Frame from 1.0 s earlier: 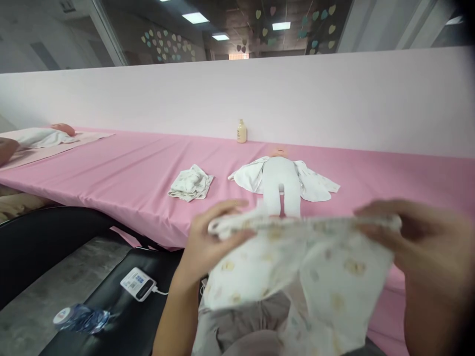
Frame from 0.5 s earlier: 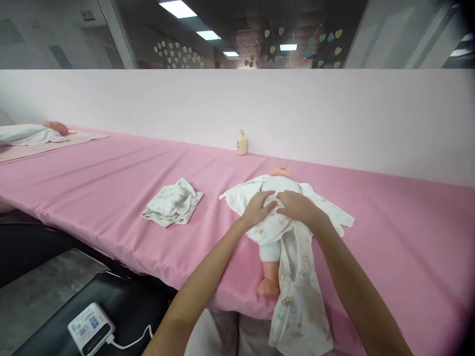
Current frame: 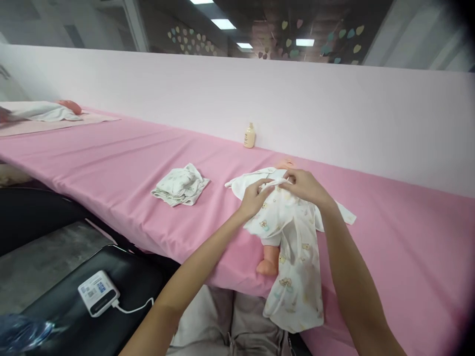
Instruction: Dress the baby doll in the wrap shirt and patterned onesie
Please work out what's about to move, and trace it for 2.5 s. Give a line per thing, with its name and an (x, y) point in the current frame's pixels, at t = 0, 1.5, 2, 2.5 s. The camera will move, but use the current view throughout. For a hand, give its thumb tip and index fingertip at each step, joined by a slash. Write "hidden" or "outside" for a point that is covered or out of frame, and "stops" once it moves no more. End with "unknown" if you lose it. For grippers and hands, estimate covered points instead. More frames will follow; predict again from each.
patterned baby pants: (293, 237) (282, 238) (288, 237) (286, 234)
left hand: (275, 188)/(277, 183) (270, 210)/(274, 201) (270, 200)/(273, 198) (262, 182)/(269, 190)
right hand: (281, 184)/(283, 185) (271, 194)/(268, 188) (278, 186)/(272, 185) (273, 187)/(269, 183)

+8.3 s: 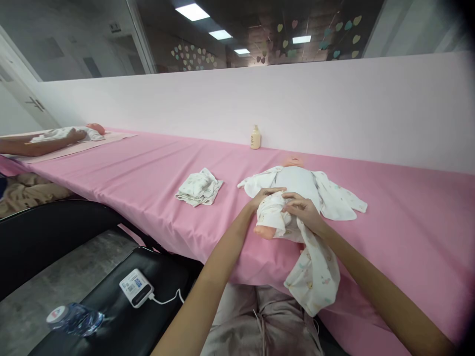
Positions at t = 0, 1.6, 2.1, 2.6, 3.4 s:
patterned baby pants: (301, 237) (303, 238) (300, 234) (295, 231) (289, 226)
left hand: (280, 200)/(285, 193) (294, 201)/(289, 202) (293, 198)/(288, 203) (289, 202)/(296, 192) (288, 197)/(296, 199)
right hand: (284, 206)/(283, 212) (295, 198)/(297, 199) (296, 195)/(294, 196) (297, 197)/(294, 197) (294, 210)/(289, 201)

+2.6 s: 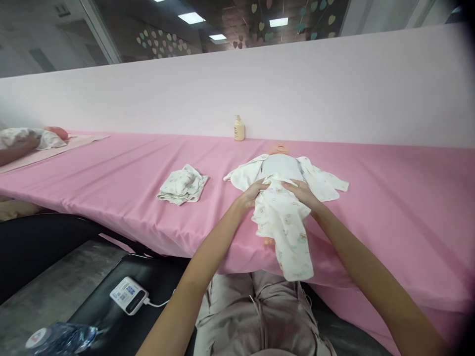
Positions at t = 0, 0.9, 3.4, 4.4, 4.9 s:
patterned baby pants: (282, 218) (276, 213) stops
left hand: (274, 190)/(280, 179) (273, 184)/(281, 186) (273, 200)/(279, 188) (278, 195)/(269, 198) unknown
right hand: (281, 183)/(279, 184) (279, 197)/(274, 189) (284, 195)/(280, 192) (286, 196)/(282, 196) (299, 192)/(296, 175)

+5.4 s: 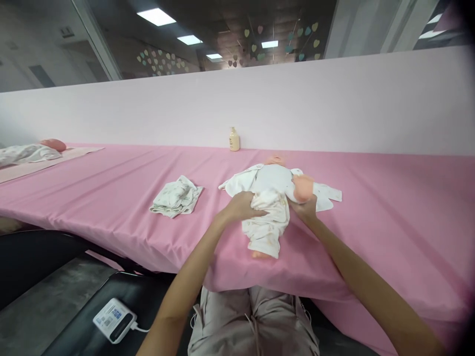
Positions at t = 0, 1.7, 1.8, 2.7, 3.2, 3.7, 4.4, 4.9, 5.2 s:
patterned baby pants: (267, 221) (277, 227) (278, 230) (276, 209) (273, 215) (278, 218) (281, 218) (283, 223) (281, 218)
left hand: (268, 212)/(260, 207) (279, 215)/(285, 203) (284, 214)/(292, 204) (281, 250)/(289, 244) (260, 261)/(266, 256) (265, 255)/(260, 238) (274, 248)/(277, 242) (291, 196)/(288, 199) (282, 195)/(283, 194)

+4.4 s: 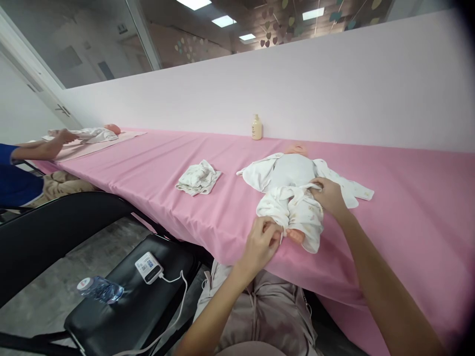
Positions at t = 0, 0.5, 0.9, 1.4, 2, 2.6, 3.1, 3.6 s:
left hand: (278, 237)/(282, 232) (303, 188)/(301, 191) (294, 187)/(296, 186) (290, 185)/(289, 182) (280, 176)/(275, 178) (276, 170)/(268, 178) unknown
right hand: (311, 188)/(308, 184) (307, 194)/(313, 195) (307, 187)/(310, 194) (299, 188)/(301, 192) unknown

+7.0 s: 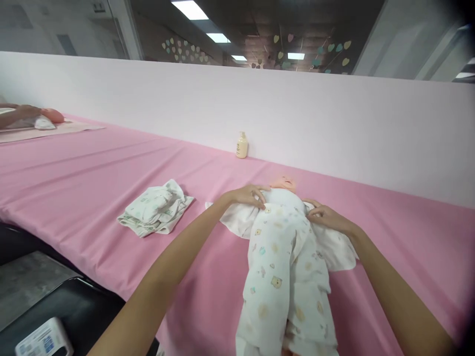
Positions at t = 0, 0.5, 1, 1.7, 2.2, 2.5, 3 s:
patterned baby pants: (286, 272) (287, 249) (287, 244) stops
white wrap shirt: (325, 237) (319, 232) (320, 231) (323, 227) (324, 225) (292, 214) (286, 220)
left hand: (266, 210)/(266, 207) (273, 201)/(270, 201) (270, 205)/(263, 205) (257, 187)/(257, 184) (251, 191)/(242, 192) (308, 204)/(314, 202) (277, 184)/(281, 189)
right hand: (306, 216)/(309, 224) (303, 204)/(304, 211) (303, 209)/(304, 212) (316, 205)/(318, 206) (325, 202)/(324, 197) (316, 192)/(304, 179) (295, 196)/(296, 199)

